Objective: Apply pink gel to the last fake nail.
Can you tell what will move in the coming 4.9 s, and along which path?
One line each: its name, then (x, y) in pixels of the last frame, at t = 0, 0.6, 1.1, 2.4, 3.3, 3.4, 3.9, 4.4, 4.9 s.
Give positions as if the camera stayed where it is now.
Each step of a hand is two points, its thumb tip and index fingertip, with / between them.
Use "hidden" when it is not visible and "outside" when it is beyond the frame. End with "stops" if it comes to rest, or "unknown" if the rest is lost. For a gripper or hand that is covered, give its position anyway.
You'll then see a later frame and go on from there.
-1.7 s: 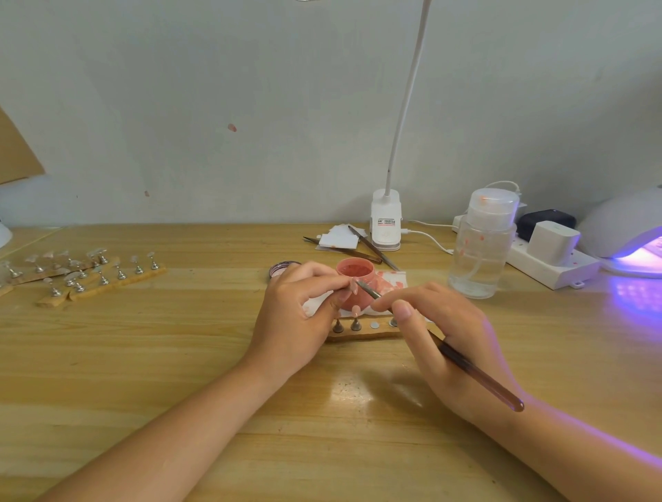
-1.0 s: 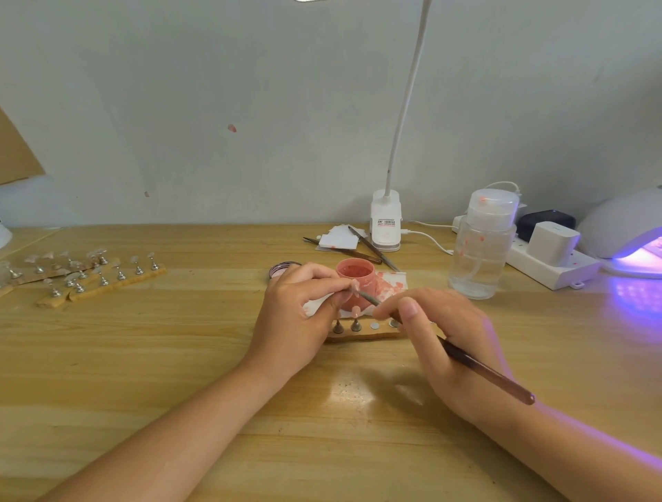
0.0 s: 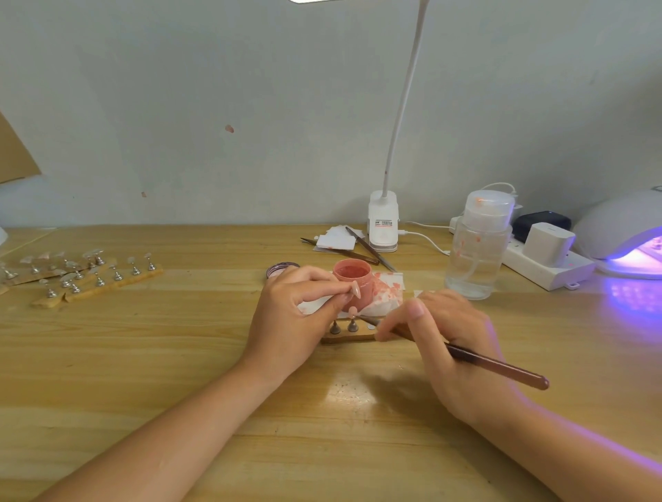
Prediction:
brown-handled nail brush: (452, 351) (452, 349) (444, 347) (457, 353) (417, 333) (421, 328) (420, 328) (418, 328) (434, 325)
fake nail on metal stand: (355, 290) (353, 291) (354, 291) (351, 291) (366, 302) (372, 299) (374, 313) (373, 321) (371, 323)
left hand: (350, 293)/(356, 274) (347, 294)/(356, 274) (350, 295)/(357, 274) (358, 293)/(357, 281) (374, 313)/(378, 274) (375, 317)/(380, 281) (383, 339)/(358, 305) (371, 340)/(355, 309) (368, 337)/(356, 307)
right hand: (417, 291)/(378, 326) (419, 290)/(379, 324) (411, 290)/(376, 316) (404, 295)/(377, 331) (360, 313)/(369, 287) (365, 309)/(376, 284) (365, 316)/(374, 295) (364, 318)/(373, 297) (383, 318)/(389, 291)

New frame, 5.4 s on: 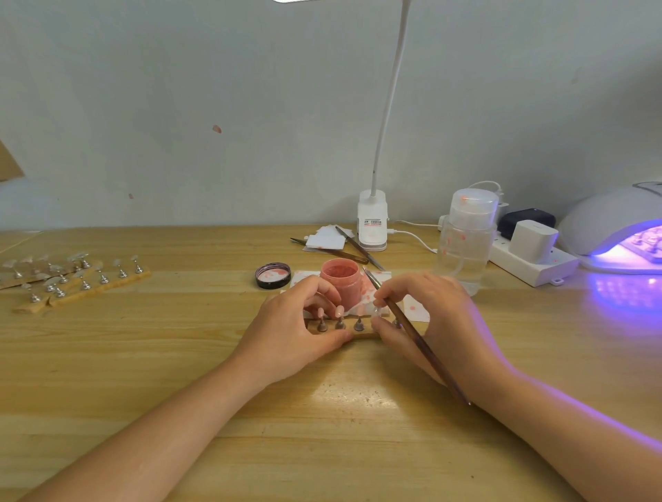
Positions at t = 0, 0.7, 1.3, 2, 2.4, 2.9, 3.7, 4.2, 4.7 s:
brown-handled nail brush: (418, 337) (405, 344) (447, 227) (363, 223) (377, 214) (401, 215) (413, 208) (426, 201) (439, 313)
fake nail on metal stand: (378, 315) (354, 309) (330, 284) (328, 283) (328, 283) (326, 284) (326, 282) (327, 283) (335, 288)
left hand: (358, 336)/(344, 303) (359, 309)/(351, 304) (330, 291)/(338, 285) (329, 290)/(336, 284) (328, 289)/(335, 283) (329, 290)/(336, 282) (327, 290)/(334, 283) (328, 289)/(336, 283) (333, 296)/(343, 282)
right hand: (369, 320)/(373, 301) (344, 322)/(357, 291) (395, 203)/(382, 223) (318, 228)/(356, 246) (336, 207)/(366, 231) (368, 201)/(385, 230) (381, 190)/(394, 218) (390, 184)/(400, 213) (388, 277)/(375, 267)

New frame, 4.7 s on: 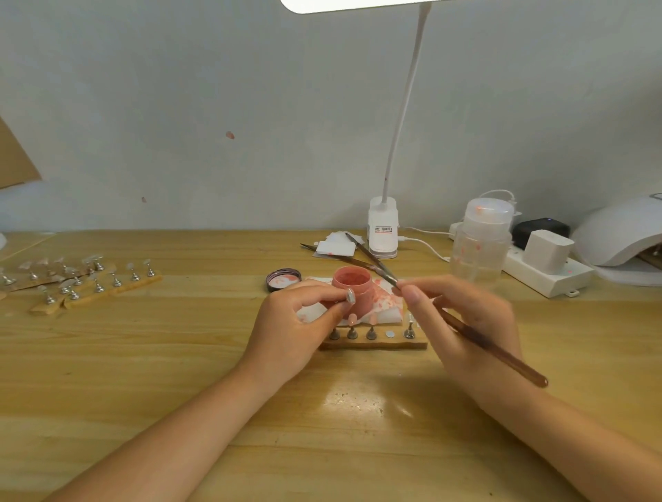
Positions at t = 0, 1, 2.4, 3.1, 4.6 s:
brown-handled nail brush: (459, 326) (448, 345) (453, 340) (452, 350) (462, 345)
right hand: (407, 288)/(393, 278) (404, 296)/(374, 319) (406, 291)/(376, 309) (392, 299)/(375, 326) (409, 288)/(381, 320)

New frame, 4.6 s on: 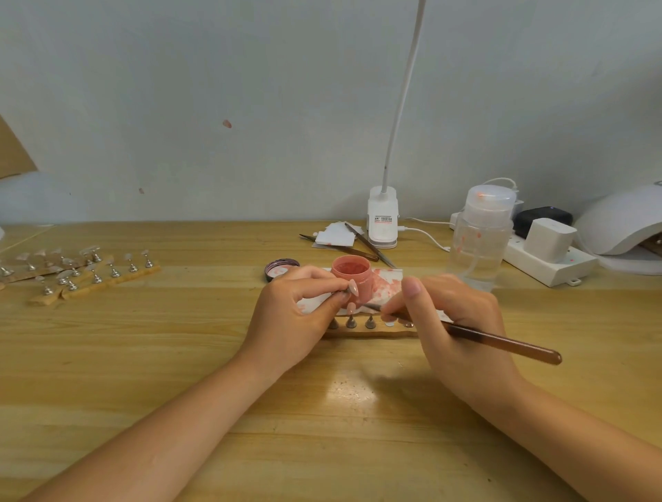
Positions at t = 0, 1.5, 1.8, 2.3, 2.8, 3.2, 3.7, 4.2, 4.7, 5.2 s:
brown-handled nail brush: (461, 331) (445, 324) (440, 326) (457, 322) (460, 322) (451, 319) (466, 321) (463, 324) (462, 323) (453, 321)
right hand: (408, 274)/(380, 308) (392, 272)/(367, 296) (392, 276)/(366, 297) (405, 268)/(374, 296) (408, 264)/(374, 299) (403, 267)/(376, 290) (410, 262)/(379, 299) (417, 266)/(379, 307) (418, 263)/(378, 301) (414, 266)/(375, 291)

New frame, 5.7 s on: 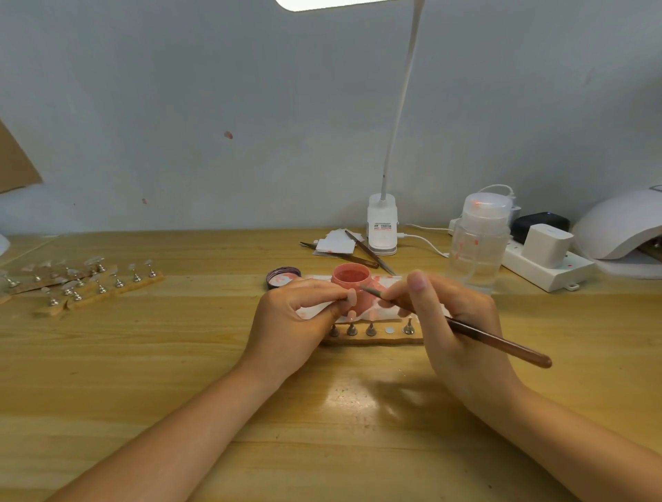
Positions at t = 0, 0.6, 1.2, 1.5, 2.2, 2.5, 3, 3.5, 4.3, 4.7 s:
brown-handled nail brush: (455, 325) (465, 331) (452, 345) (451, 345) (440, 341) (440, 342) (447, 342) (454, 342) (446, 326) (412, 330)
fake nail on metal stand: (351, 297) (346, 297) (348, 300) (349, 300) (349, 296) (349, 296) (350, 296) (351, 296) (354, 299) (364, 313)
left hand: (349, 302)/(357, 283) (347, 302)/(351, 289) (347, 302)/(350, 292) (347, 304)/(348, 293) (344, 301)/(356, 281) (345, 302)/(355, 279) (346, 303)/(354, 278) (345, 303)/(356, 283) (356, 309)/(361, 289) (363, 318)/(372, 306)
right hand: (415, 271)/(378, 295) (436, 270)/(392, 288) (412, 285)/(372, 310) (408, 288)/(371, 311) (398, 289)/(367, 302) (397, 287)/(366, 306) (402, 285)/(370, 307) (407, 285)/(375, 316) (395, 285)/(391, 280) (351, 332)/(365, 290)

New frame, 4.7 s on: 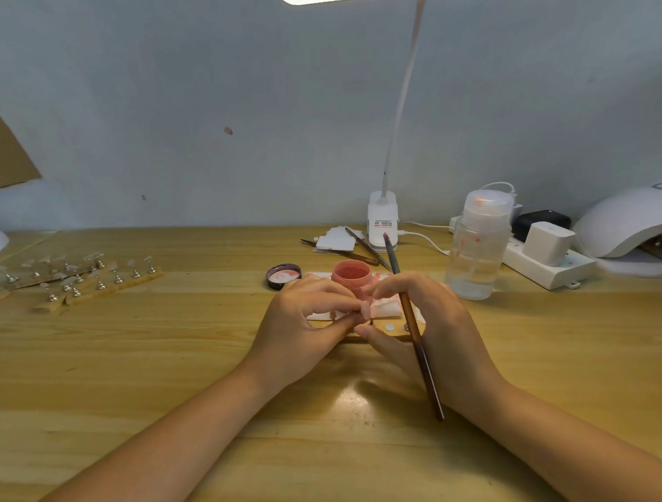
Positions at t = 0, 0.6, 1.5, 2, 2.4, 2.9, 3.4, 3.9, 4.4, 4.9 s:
brown-handled nail brush: (414, 327) (414, 328) (436, 320) (442, 320) (452, 317) (457, 315) (456, 312) (426, 334) (484, 273) (391, 225)
fake nail on metal stand: (365, 309) (368, 310) (392, 319) stops
fake nail on metal stand: (408, 326) (408, 326) (408, 326) (408, 326) (408, 326) (413, 320) (412, 297) (373, 314) (338, 287) (325, 282)
left hand: (364, 315)/(373, 303) (369, 320)/(376, 302) (374, 335)/(366, 295) (371, 333)/(361, 301) (368, 333)/(360, 301) (367, 335)/(361, 307) (385, 332)/(366, 299) (373, 314)/(364, 310) (338, 292)/(349, 278) (334, 282)/(339, 273)
right hand: (352, 329)/(367, 286) (359, 323)/(367, 299) (381, 317)/(392, 296) (387, 320)/(395, 299) (399, 320)/(410, 300) (401, 312)/(414, 292) (392, 304)/(411, 274) (357, 331)/(382, 300) (443, 242)/(403, 239) (348, 224)/(369, 237)

